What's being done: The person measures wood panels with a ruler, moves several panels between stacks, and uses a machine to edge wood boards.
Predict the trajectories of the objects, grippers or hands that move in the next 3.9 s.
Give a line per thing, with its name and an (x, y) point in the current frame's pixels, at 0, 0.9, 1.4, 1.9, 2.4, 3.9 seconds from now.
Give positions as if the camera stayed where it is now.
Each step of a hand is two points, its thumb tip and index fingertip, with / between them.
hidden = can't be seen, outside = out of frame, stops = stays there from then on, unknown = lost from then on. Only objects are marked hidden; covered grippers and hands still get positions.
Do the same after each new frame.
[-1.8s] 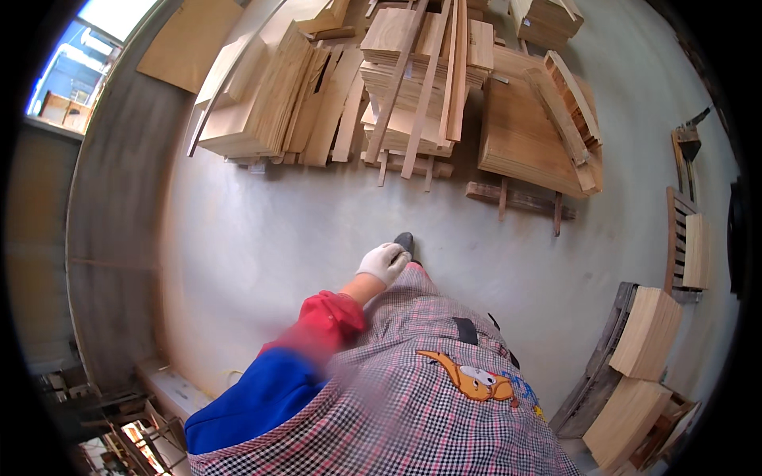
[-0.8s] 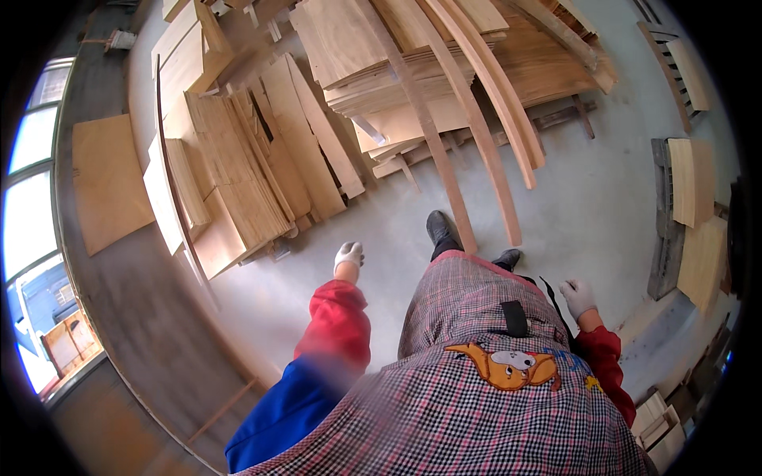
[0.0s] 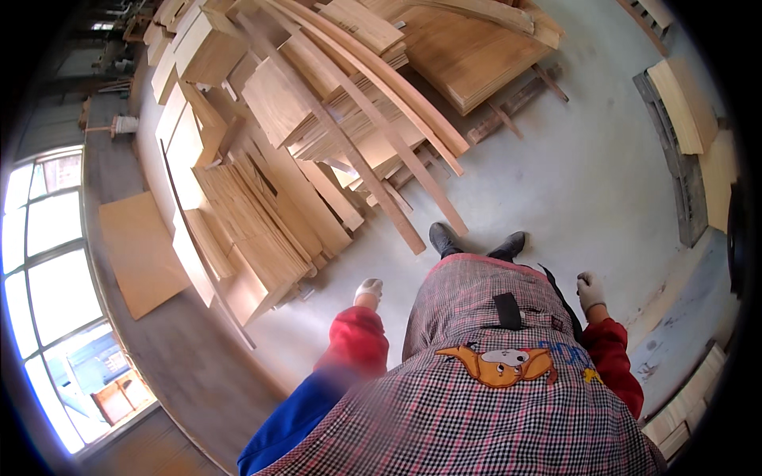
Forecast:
left hand: (380, 282)/(380, 283) (448, 271)/(441, 269) (511, 182)/(502, 182) (591, 63)/(583, 63) (596, 65)/(589, 69) (589, 15)/(585, 21)
right hand: (580, 279)/(579, 278) (601, 288)/(598, 288) (625, 258)/(620, 269) (663, 200)/(662, 198) (687, 127)/(685, 126) unknown

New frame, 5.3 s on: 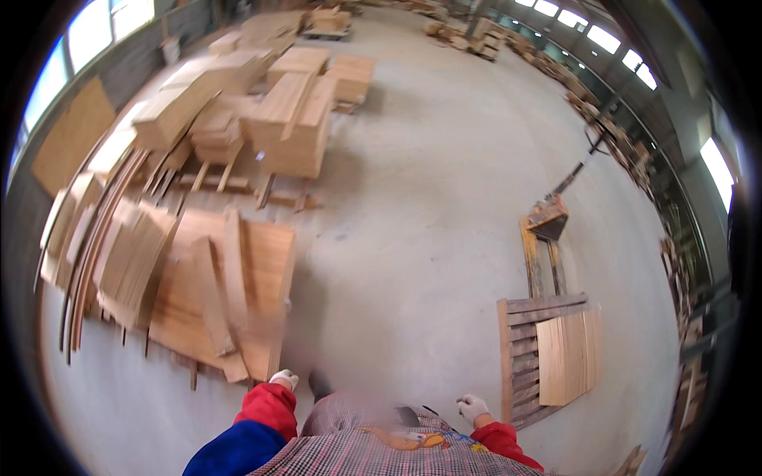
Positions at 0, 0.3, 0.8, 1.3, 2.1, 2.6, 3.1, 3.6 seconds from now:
left hand: (296, 378)/(293, 377) (334, 362)/(327, 360) (402, 334)/(396, 334) (516, 300)/(514, 299) (644, 435)/(636, 449) (626, 465)/outside unknown
right hand: (460, 404)/(458, 403) (465, 444)/(462, 445) (461, 462)/(455, 468) (460, 456)/(451, 457) (491, 471)/(481, 472) outside outside outside

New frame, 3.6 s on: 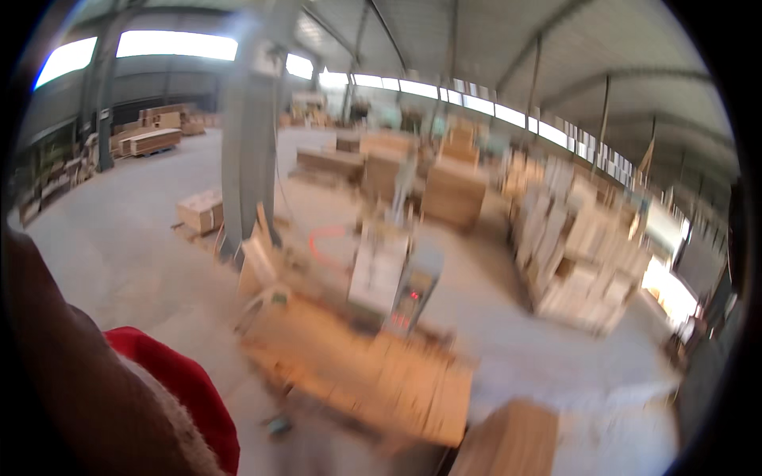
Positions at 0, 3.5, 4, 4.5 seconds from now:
wood-grain panel with stamped mark: (512, 444) (496, 450) (505, 449) (510, 438)
right hand: (427, 475)/(427, 475) outside outside outside

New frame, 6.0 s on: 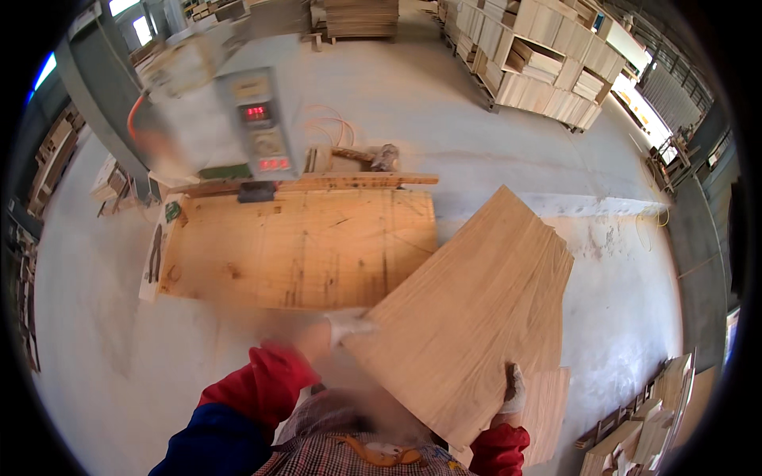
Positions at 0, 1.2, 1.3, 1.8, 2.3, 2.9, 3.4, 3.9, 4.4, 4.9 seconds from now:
wood-grain panel with stamped mark: (456, 315) (284, 262) (288, 260) (287, 246) (266, 251) stops
left hand: (372, 329)/(376, 318) (220, 333)/(198, 307) (221, 333)/(198, 304) (211, 312)/(194, 287) (200, 310)/(188, 280) (191, 308)/(181, 279) (190, 307)/(181, 278) (189, 308)/(181, 277) (189, 302)/(185, 273) (185, 298)/(186, 268)
right hand: (514, 371)/(506, 364) (418, 336)/(441, 293) (426, 338)/(450, 288) (419, 323)/(447, 275) (415, 326)/(442, 279) (408, 328)/(435, 280) (408, 327)/(436, 281) (403, 329)/(432, 283) (406, 316)/(425, 274) (411, 310)/(425, 277)

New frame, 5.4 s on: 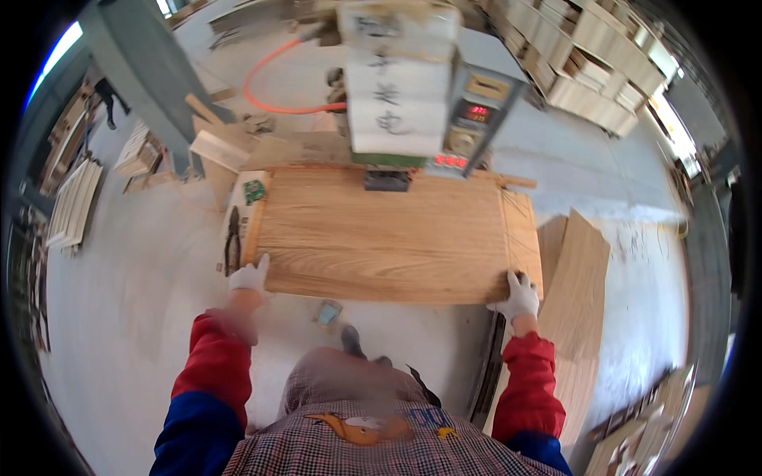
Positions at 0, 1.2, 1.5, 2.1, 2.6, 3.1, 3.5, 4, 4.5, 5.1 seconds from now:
wood-grain panel with stamped mark: (383, 236) (390, 238) (394, 237) (395, 235) (399, 236) (400, 238) (399, 237) (437, 296) (480, 362) (524, 443)
left hand: (272, 298)/(263, 253) (268, 295)/(260, 249) (266, 295)/(258, 250) (266, 293)/(258, 250) (268, 294)/(260, 248) (267, 292)/(259, 248) (268, 290)/(266, 248) (299, 291)/(311, 295) (366, 367)/(379, 366) (479, 426)/(475, 425)
right hand: (494, 309)/(513, 274) (493, 311)/(512, 274) (492, 311)/(512, 275) (491, 311)/(511, 274) (489, 310)/(512, 273) (490, 310)/(512, 274) (490, 307)/(518, 281) (388, 363)/(382, 355) (454, 424)/(450, 414) outside

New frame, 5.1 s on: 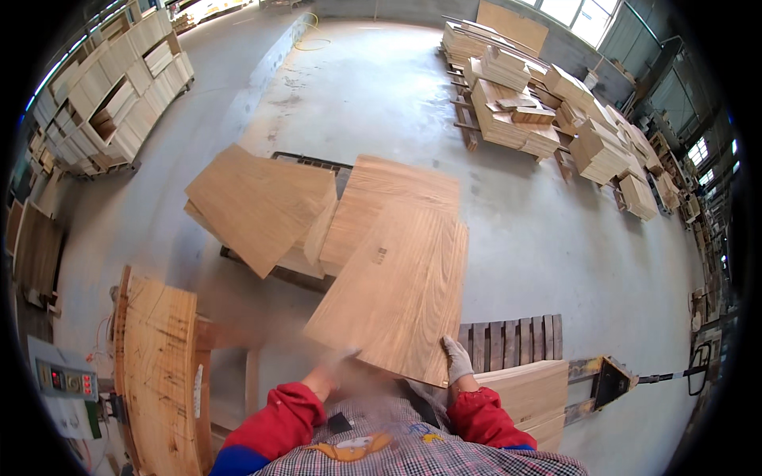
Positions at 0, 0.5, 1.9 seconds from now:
wood-grain panel with stamped mark: (396, 289) (428, 246) (371, 202)
left hand: (353, 350)/(359, 348) (333, 328)/(333, 324) (268, 273)/(272, 275)
right hand: (446, 338)/(441, 337) (442, 282)/(440, 285) (330, 265)/(324, 237)

